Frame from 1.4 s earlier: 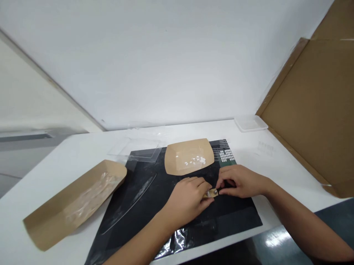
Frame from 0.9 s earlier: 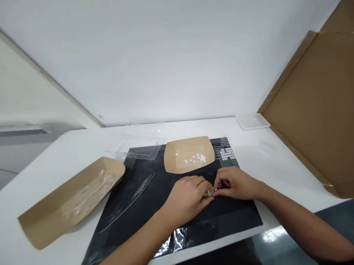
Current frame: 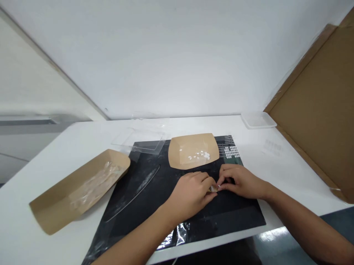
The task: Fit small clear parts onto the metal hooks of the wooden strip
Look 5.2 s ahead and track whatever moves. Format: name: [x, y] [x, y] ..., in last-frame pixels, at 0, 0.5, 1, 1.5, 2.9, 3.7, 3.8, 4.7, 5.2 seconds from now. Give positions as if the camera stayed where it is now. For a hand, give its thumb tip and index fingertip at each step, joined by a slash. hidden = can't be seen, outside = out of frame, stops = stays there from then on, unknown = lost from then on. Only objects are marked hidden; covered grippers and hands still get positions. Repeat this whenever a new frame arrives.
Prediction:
black curved nail file: [136, 191] [136, 191] [136, 191] [136, 191] [136, 191] [136, 191] [136, 191] [141, 181] [143, 179]
small clear plastic nail tip: [218, 187] [218, 186] hidden hidden [220, 180] [218, 170] [220, 166] [227, 159] [224, 163]
left hand: [215, 193]/[213, 188] [215, 193]/[211, 189] [214, 192]/[213, 187] [219, 194]/[213, 181] [213, 180]/[220, 179] [211, 177]/[219, 173] [205, 171]/[216, 163] [141, 183]/[141, 178] [150, 171]/[155, 171]
right hand: [218, 188]/[218, 189] [219, 189]/[219, 187] [225, 178]/[224, 172] [226, 171]/[222, 171] [221, 185]/[217, 175] [220, 169]/[220, 170] [221, 167]/[221, 167] [232, 160]/[233, 164] [228, 163]/[228, 166]

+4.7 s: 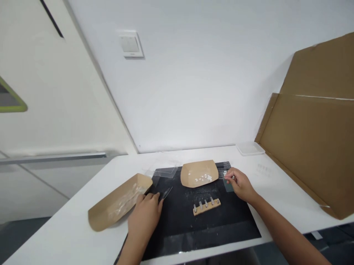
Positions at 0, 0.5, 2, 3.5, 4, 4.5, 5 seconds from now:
black curved nail file: [160, 199] [164, 194] [188, 178] [186, 180] [186, 182] [188, 180] [191, 178]
small clear plastic nail tip: [224, 177] [222, 180] [200, 166] [196, 171] [195, 174] [197, 172] [201, 169]
left hand: [161, 199]/[160, 197] [170, 187]/[171, 190] [194, 174]/[197, 172] [192, 174]/[194, 174] [192, 174]/[195, 175] [193, 173]/[195, 170] [194, 173]/[198, 167]
right hand: [227, 177]/[229, 181] [225, 180]/[225, 183] [203, 165]/[204, 171] [198, 168]/[200, 175] [198, 170]/[199, 175] [198, 169]/[200, 175] [202, 169]/[203, 172]

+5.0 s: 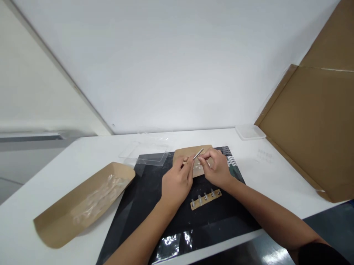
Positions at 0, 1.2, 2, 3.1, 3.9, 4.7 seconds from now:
black curved nail file: [186, 167] [164, 167] [145, 186] stops
small clear plastic nail tip: [199, 158] [205, 153] [199, 158] [202, 168] [211, 178] [220, 190]
left hand: [191, 163]/[195, 155] [174, 158]/[171, 152] [182, 160]/[180, 163] [205, 168]/[204, 172] [213, 179]/[211, 182] [207, 178]/[205, 185]
right hand: [200, 157]/[202, 160] [207, 153]/[208, 155] [201, 158]/[203, 162] [198, 173]/[206, 168] [208, 187]/[210, 179] [220, 199]/[220, 190]

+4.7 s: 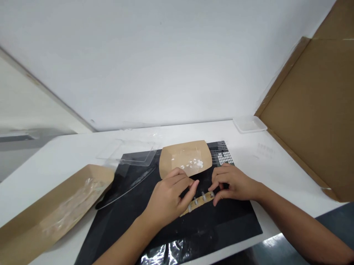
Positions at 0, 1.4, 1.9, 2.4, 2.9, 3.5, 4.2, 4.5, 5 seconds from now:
left hand: [196, 182]/[194, 190] [206, 201]/[213, 199] [207, 200]/[214, 199] [210, 201]/[209, 204] [203, 195]/[206, 196] [202, 191]/[203, 193] stops
right hand: [212, 206]/[212, 194] [210, 207]/[213, 194] [211, 208]/[211, 192] [211, 202]/[211, 192] [211, 204]/[212, 199] [211, 199]/[213, 199] [212, 193]/[216, 199] [212, 195]/[215, 199] [213, 208]/[212, 198]

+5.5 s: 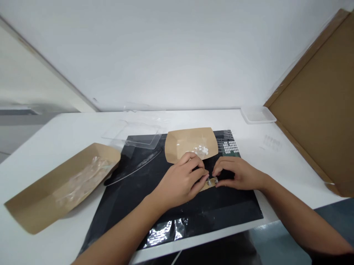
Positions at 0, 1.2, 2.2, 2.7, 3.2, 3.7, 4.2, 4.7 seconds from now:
small clear plastic nail tip: hidden hidden hidden [219, 183] [217, 174] [216, 173] [213, 170] [211, 173]
left hand: [207, 176]/[207, 177] [209, 178]/[212, 178] [218, 182]/[217, 183] [218, 183]/[219, 184] [215, 177]/[216, 176] [216, 179]/[217, 178] [211, 172]/[212, 173] [207, 174]/[209, 176]
right hand: [217, 188]/[214, 178] [226, 171]/[223, 172] [232, 160]/[218, 159] [225, 164]/[215, 160] [223, 175]/[214, 172] [219, 173]/[216, 174] [217, 173]/[216, 173] [213, 177]/[214, 179]

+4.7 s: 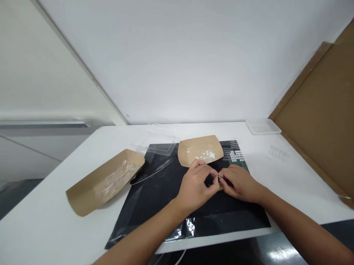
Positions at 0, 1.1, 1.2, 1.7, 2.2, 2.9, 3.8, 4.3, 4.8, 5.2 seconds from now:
small clear plastic nail tip: [219, 177] [219, 174] [219, 174] [220, 174] [222, 174] [222, 171] [223, 168] [227, 163] stops
left hand: [215, 176]/[217, 178] [219, 175]/[218, 175] [219, 176]/[218, 176] [221, 176]/[217, 176] [221, 177]/[220, 179] [218, 170]/[216, 172] [211, 163]/[208, 165] [212, 166]/[210, 168] [211, 166]/[207, 165] [201, 157]/[200, 157]
right hand: [221, 181]/[221, 183] [222, 176]/[219, 178] [222, 176]/[219, 179] [222, 176]/[219, 178] [224, 174]/[221, 174] [226, 173]/[221, 171] [225, 171]/[222, 170] [231, 165]/[227, 165] stops

